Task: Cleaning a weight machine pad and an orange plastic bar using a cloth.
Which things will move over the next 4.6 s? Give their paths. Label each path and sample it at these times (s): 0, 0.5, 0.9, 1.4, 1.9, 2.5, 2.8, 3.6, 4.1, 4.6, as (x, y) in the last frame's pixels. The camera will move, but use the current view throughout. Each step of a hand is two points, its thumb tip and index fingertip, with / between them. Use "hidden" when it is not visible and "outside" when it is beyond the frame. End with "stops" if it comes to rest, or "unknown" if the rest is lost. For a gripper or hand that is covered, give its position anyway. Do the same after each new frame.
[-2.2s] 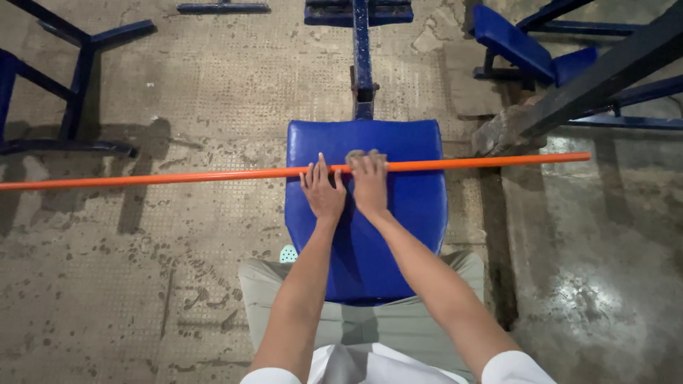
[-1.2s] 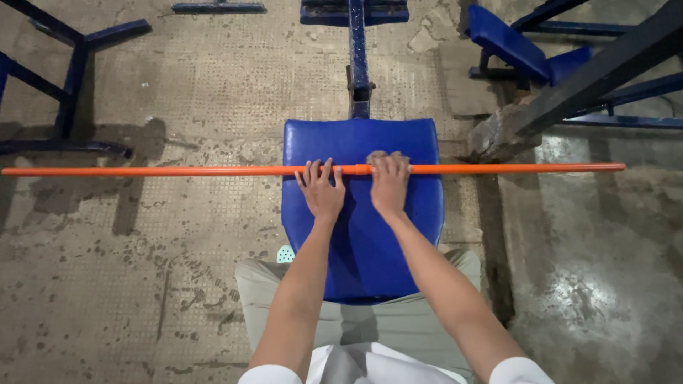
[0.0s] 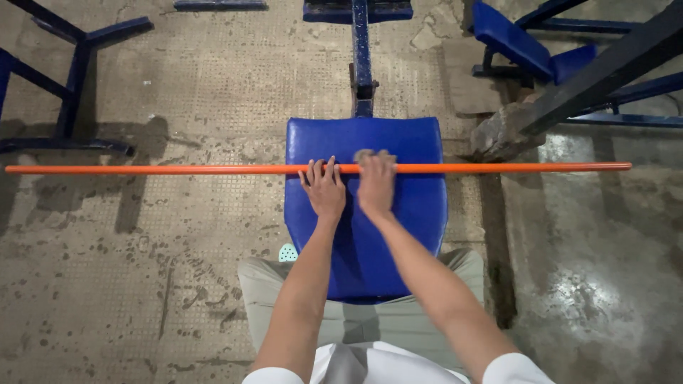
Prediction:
orange plastic bar: (365, 169) (373, 171) (408, 169) (416, 165) (414, 163) (415, 162) (432, 164) (478, 166) (477, 167) (485, 174)
gray-brown cloth: (371, 159) (361, 163) (400, 161) (371, 157) (388, 156) (354, 157) (369, 159) (358, 166) (397, 162) (425, 167)
left hand: (338, 167)/(333, 158) (334, 168)/(322, 155) (339, 166)/(331, 153) (344, 166)/(337, 155) (339, 164)/(334, 153) (339, 165)/(334, 155) (342, 166)/(330, 155) (335, 169)/(326, 159) (334, 167)/(323, 158) (316, 176)/(309, 168)
right hand: (361, 169)/(365, 156) (358, 177)/(353, 163) (397, 173)/(393, 160) (362, 170)/(364, 157) (382, 168)/(384, 153) (346, 171)/(345, 156) (367, 172)/(363, 160) (349, 178)/(351, 164) (392, 177)/(392, 163) (420, 178)/(422, 166)

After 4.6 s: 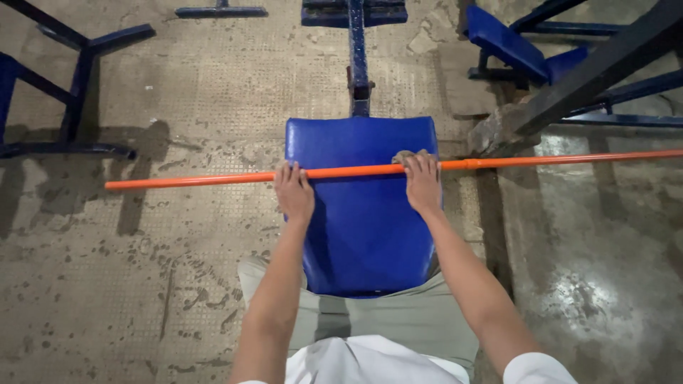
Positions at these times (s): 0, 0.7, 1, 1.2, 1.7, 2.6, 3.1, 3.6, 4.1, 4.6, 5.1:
orange plastic bar: (470, 163) (485, 145) (485, 147) (485, 146) (486, 146) (522, 139) (528, 139) (530, 145) (536, 137) (545, 130) (573, 136)
gray-brown cloth: (411, 159) (334, 163) (386, 155) (415, 148) (334, 163) (364, 152) (342, 153) (403, 147) (377, 146) (327, 153) (379, 148)
left hand: (303, 171)/(295, 163) (321, 172)/(315, 162) (323, 171)/(315, 163) (322, 170)/(315, 163) (322, 172)/(315, 162) (312, 168)/(301, 154) (306, 167)/(296, 155) (307, 168)/(296, 153) (308, 165)/(294, 152) (301, 164)/(287, 155) (304, 163)/(285, 151)
right hand: (406, 169)/(408, 158) (333, 177)/(328, 161) (383, 166)/(384, 155) (407, 159)/(411, 146) (330, 179)/(327, 163) (355, 163)/(358, 152) (342, 169)/(336, 154) (399, 158)/(400, 146) (371, 156)/(367, 148) (327, 166)/(320, 156) (378, 161)/(374, 148)

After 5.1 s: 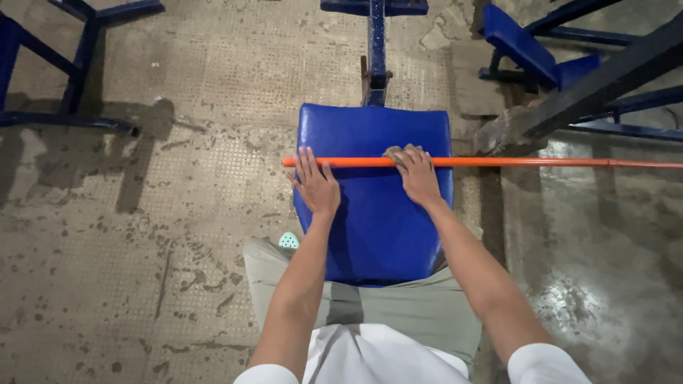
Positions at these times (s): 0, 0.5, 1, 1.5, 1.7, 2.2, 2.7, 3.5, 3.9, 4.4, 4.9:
orange plastic bar: (604, 162) (627, 148) (618, 147) (629, 124) (624, 122) (623, 111) (622, 159) (570, 167) (537, 158) (559, 156) (531, 163)
gray-brown cloth: (401, 155) (341, 158) (370, 157) (341, 151) (333, 153) (339, 156) (331, 163) (353, 181) (365, 181) (358, 168) (367, 166)
left hand: (325, 162)/(307, 148) (326, 162)/(307, 151) (321, 163)/(315, 159) (325, 164)/(319, 158) (322, 170)/(317, 162) (298, 159)/(287, 171) (307, 157)/(313, 157) (246, 170)/(258, 178) (190, 183)/(209, 193) (329, 152)/(346, 160) (298, 152)/(315, 160)
right hand: (398, 167)/(396, 153) (335, 170)/(330, 159) (369, 174)/(360, 159) (337, 169)/(327, 159) (332, 169)/(321, 154) (343, 176)/(330, 158) (336, 176)/(325, 152) (349, 181)/(348, 173) (361, 181)/(359, 174) (357, 172)/(356, 163) (366, 169)/(365, 158)

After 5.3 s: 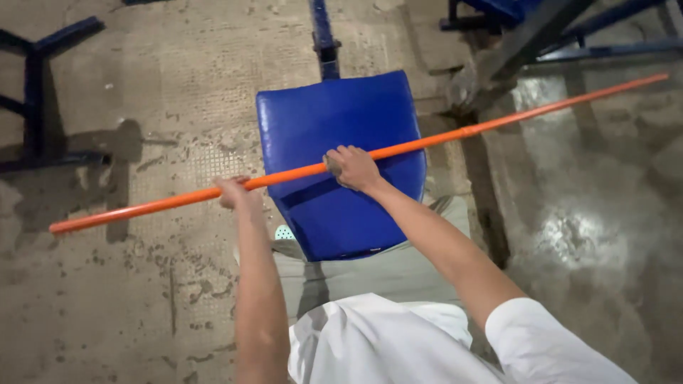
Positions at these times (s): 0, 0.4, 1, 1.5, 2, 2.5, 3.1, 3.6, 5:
orange plastic bar: (467, 131) (466, 152) (431, 156) (420, 160) (380, 169) (344, 171) (346, 171) (283, 184) (250, 217)
gray-brown cloth: (334, 164) (342, 167) (345, 175) (357, 172) (355, 174) (356, 172) (349, 168) (355, 165) (367, 188)
left hand: (212, 179)/(231, 180) (295, 154)/(313, 160) (264, 174)/(279, 179) (260, 168)/(274, 172) (283, 171)/(301, 175) (234, 179)/(249, 189) (310, 158)/(327, 167) (256, 170)/(271, 178) (285, 186)/(298, 199)
right hand: (335, 169)/(329, 157) (338, 167)/(336, 164) (347, 182)/(340, 166) (355, 175)/(349, 167) (351, 173)/(351, 165) (352, 170)/(348, 162) (350, 168)/(349, 161) (353, 165)/(352, 158) (362, 187)/(365, 185)

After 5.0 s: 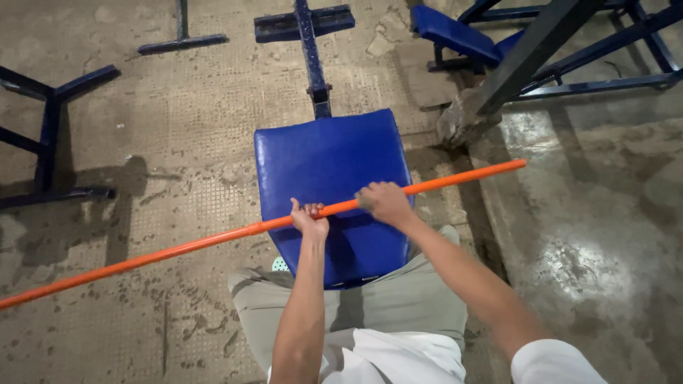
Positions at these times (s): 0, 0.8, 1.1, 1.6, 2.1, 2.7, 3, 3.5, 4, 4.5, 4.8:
orange plastic bar: (254, 228) (238, 231) (235, 225) (231, 236) (237, 235) (228, 217) (207, 242) (191, 262) (194, 223) (209, 235) (261, 242)
gray-brown cloth: (366, 199) (391, 193) (387, 191) (381, 202) (420, 187) (461, 161) (427, 170) (422, 191) (448, 190) (454, 169) (452, 127)
left hand: (289, 199)/(301, 212) (272, 202)/(284, 215) (301, 189)/(313, 198) (334, 188)/(341, 204) (333, 191)/(339, 199) (326, 169)/(334, 179) (386, 167)/(399, 170) (368, 190)/(378, 198) (387, 198)/(402, 211) (349, 207)/(343, 196) (334, 206)/(332, 192)
right hand: (361, 199)/(364, 197) (388, 192)/(387, 189) (387, 194)/(380, 188) (382, 203)/(380, 198) (411, 188)/(419, 187) (461, 172)/(455, 155) (426, 177)/(425, 169) (423, 200)/(415, 182) (447, 202)/(441, 185) (451, 179)/(452, 159) (451, 124)/(457, 106)

